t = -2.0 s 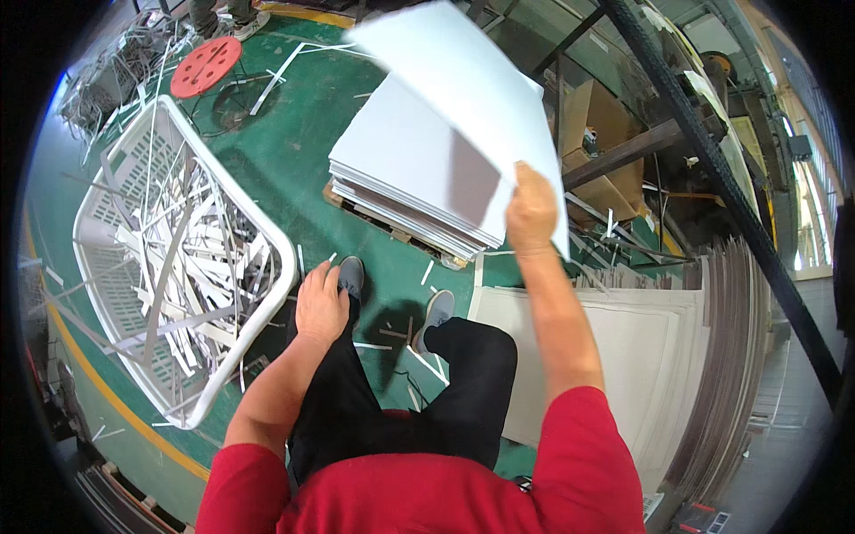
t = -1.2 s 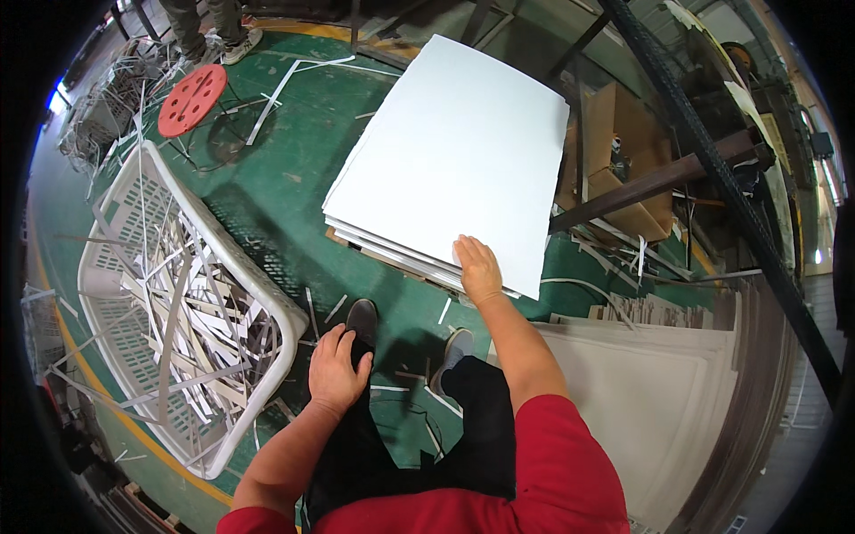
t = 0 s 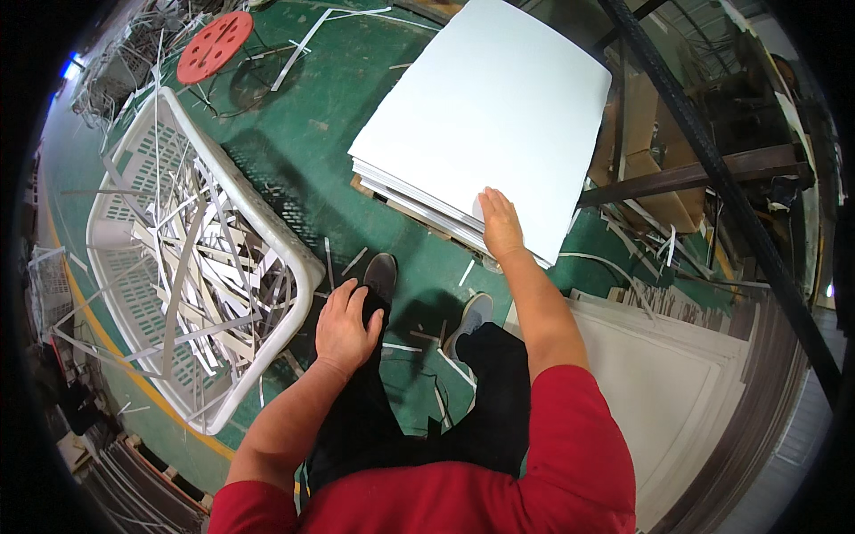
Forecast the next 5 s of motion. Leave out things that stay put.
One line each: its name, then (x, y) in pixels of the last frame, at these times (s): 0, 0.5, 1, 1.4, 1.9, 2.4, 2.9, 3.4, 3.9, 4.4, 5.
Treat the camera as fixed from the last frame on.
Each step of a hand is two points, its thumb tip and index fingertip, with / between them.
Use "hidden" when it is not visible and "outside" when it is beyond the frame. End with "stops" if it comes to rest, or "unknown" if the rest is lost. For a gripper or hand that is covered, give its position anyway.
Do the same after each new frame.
long cardboard trim strip: hidden hidden hidden hidden hidden (603, 502) (604, 503) (608, 503) (611, 499) (622, 486) (543, 505)
left hand: (378, 314)/(364, 290) (373, 310)/(361, 286) (365, 297)/(354, 277) (401, 305)/(387, 284) (404, 314)/(393, 293) (392, 309)/(379, 289) (385, 311)/(375, 290) (380, 315)/(371, 295) (373, 311)/(367, 292) (411, 319)/(407, 300) (578, 433)/(588, 425)
right hand: (494, 219)/(481, 197) (495, 217)/(492, 197) (579, 339)/(581, 326) (651, 456)/(666, 450) (646, 467)/(660, 463) (600, 501)/(601, 505) (602, 498)/(603, 501) (606, 497)/(607, 501) (610, 492)/(608, 497) (616, 490)/(612, 485) outside

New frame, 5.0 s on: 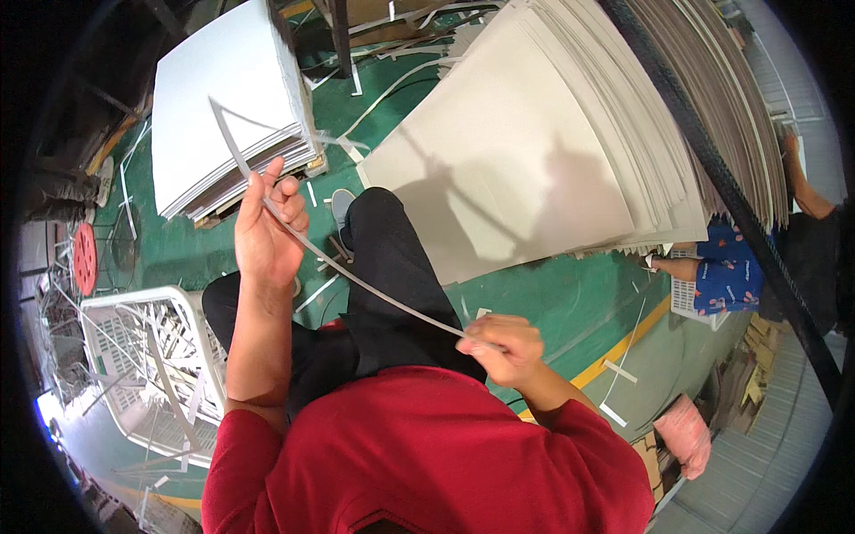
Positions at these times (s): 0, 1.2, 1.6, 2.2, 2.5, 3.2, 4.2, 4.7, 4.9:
large white cardboard sheet with grey back: (501, 174) (485, 174) (484, 157) outside outside (223, 103) (211, 112) stops
long cardboard trim strip: (341, 270) (294, 330) (282, 304) (261, 291) (236, 290) (206, 282) (204, 283) (216, 294) (207, 245)
left hand: (251, 175)/(280, 162) (215, 273)/(228, 259) (216, 261)/(221, 262) (215, 271)/(220, 276) (205, 275)/(204, 283) (199, 269)/(187, 275) (198, 273)/(186, 277) (202, 280)/(186, 272) (205, 258)/(185, 235)
right hand: (464, 347)/(469, 341) (552, 152)/(567, 158) (569, 164)/(571, 156) outside outside (248, 142)/(238, 137) (232, 156)/(218, 150) (228, 227)/(211, 199) (197, 216)/(180, 178)

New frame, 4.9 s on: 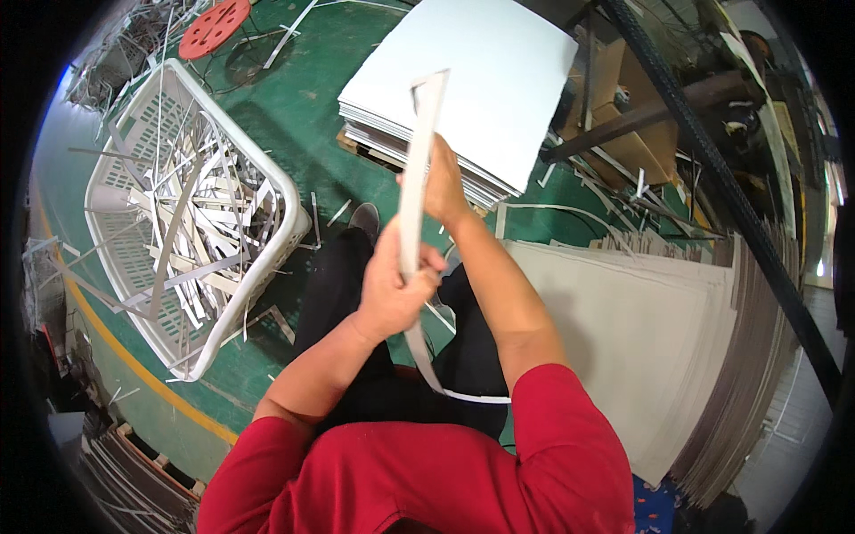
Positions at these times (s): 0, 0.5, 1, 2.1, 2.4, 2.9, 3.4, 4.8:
large white cardboard sheet with grey back: (470, 87) (470, 87) (470, 87) (470, 87) (470, 87) (470, 87) (470, 87) (454, 124)
long cardboard trim strip: (410, 234) (385, 310) (358, 314) (366, 371) (425, 368) (258, 299) (117, 194) hidden
left hand: (428, 270)/(416, 213) (385, 267)/(342, 198) (271, 279)/(236, 220) (325, 243)/(320, 211) (413, 340)/(441, 250) (184, 232)/(199, 204) (113, 202)/(114, 206) (365, 89)/(332, 85)
right hand: (402, 176)/(428, 128) (420, 299)/(417, 250) (434, 360)/(449, 339) (621, 281)/(614, 268) (561, 134)/(515, 160) (493, 212)/(484, 194) (491, 316)/(489, 311) (524, 176)/(517, 188)

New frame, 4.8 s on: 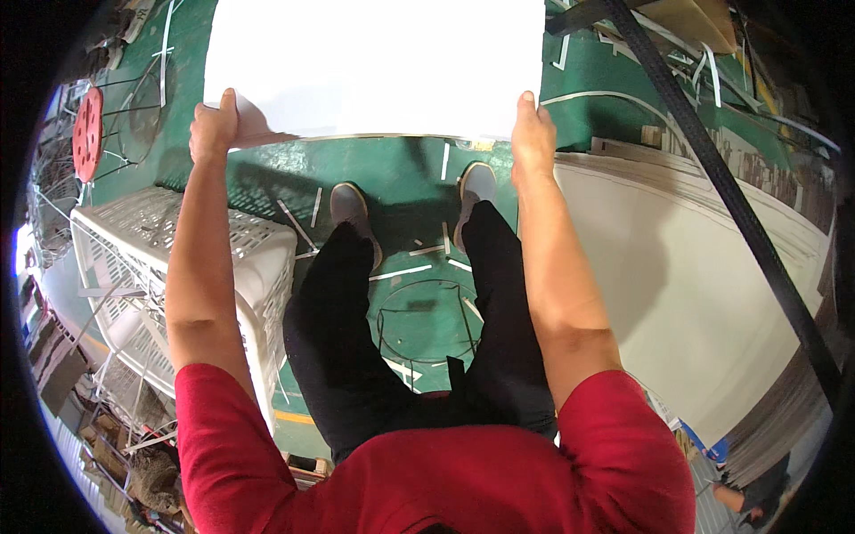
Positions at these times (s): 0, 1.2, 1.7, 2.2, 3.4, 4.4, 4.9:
large white cardboard sheet with grey back: (377, 60) (334, 35) (369, 69) (378, 58) outside stops
long cardboard trim strip: hidden hidden hidden hidden hidden (715, 388) (684, 389)
left hand: (234, 91)/(203, 110) (219, 126)/(219, 135) (206, 118)/(214, 121) (206, 121)/(216, 125) (327, 295)/(336, 253) (310, 307)/(313, 271) (313, 301)/(319, 268)
right hand: (528, 94)/(523, 106) (526, 100)/(533, 114) (523, 98)/(534, 106) (512, 103)/(526, 107) (716, 378)/(729, 378) (700, 388)/(712, 387) (677, 387)/(680, 391)

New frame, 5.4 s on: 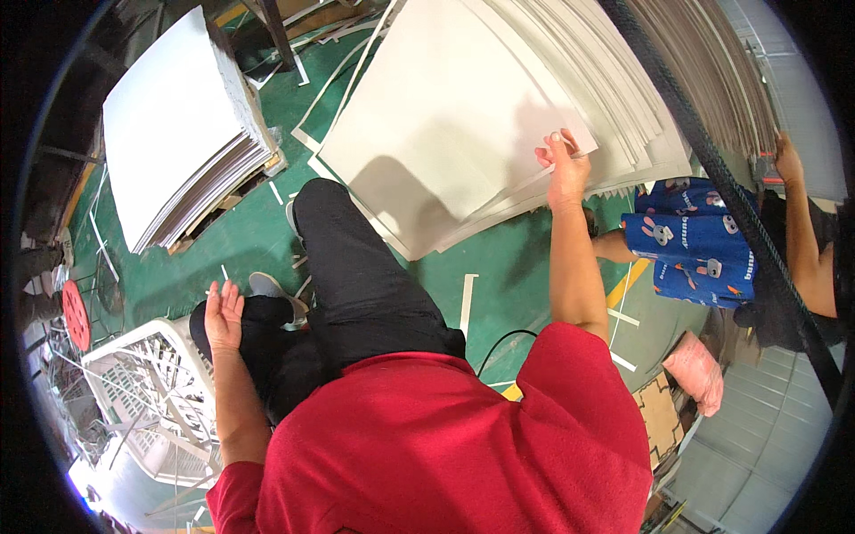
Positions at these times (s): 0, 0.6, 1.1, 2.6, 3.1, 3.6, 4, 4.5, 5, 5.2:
large white cardboard sheet with grey back: (454, 127) (454, 127) (453, 125) (456, 3) outside outside hidden hidden (146, 145) (148, 148)
long cardboard trim strip: (558, 107) (294, 239) (278, 277) (250, 287) (302, 180) (358, 211) (292, 212) (303, 217) (291, 204) (293, 204)
left hand: (213, 293)/(216, 281) (271, 219)/(299, 201) (285, 271)/(294, 258) (239, 270)/(218, 251) (276, 164)/(256, 151) (323, 192)/(323, 181) (302, 227)/(293, 197) (311, 225)/(316, 218) (301, 214)/(305, 214) (299, 219)/(302, 213)
right hand: (554, 137)/(555, 136) (397, 307)/(376, 273) (553, 109)/(569, 101) (779, 161)/(764, 134) unknown

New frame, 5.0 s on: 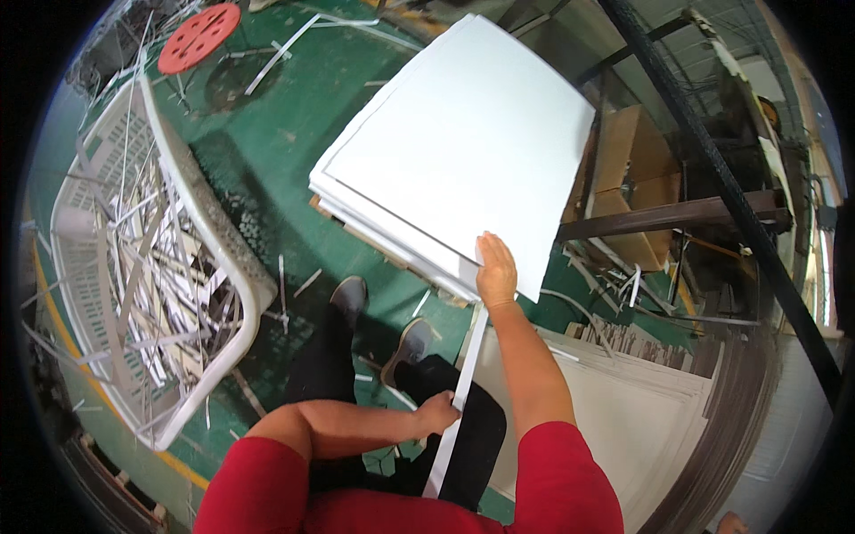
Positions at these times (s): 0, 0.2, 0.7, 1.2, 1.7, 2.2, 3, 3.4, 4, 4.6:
large white cardboard sheet with grey back: (461, 147) (457, 154) (453, 162) (453, 162) (466, 223) stops
long cardboard trim strip: (461, 394) (463, 398) (464, 398) (464, 402) (476, 409) (567, 447) (519, 503) (391, 502) (339, 507) (439, 494)
thin bent cardboard strip: hidden hidden hidden hidden hidden hidden hidden hidden (604, 494) outside
left hand: (462, 416)/(458, 410) (457, 416)/(459, 409) (463, 419)/(460, 410) (459, 418)/(459, 407) (476, 424)/(474, 413) (503, 498)/(515, 479) outside/(537, 493) (436, 513)/(472, 501) (335, 489)/(381, 487) (451, 532)/(474, 496)
right hand: (491, 262)/(483, 240) (487, 268)/(479, 243) (480, 271)/(474, 247) (479, 278)/(471, 254) (492, 337)/(510, 310) (536, 474)/(549, 456) outside/(516, 518) outside/(520, 533) (570, 485)/(554, 473) outside

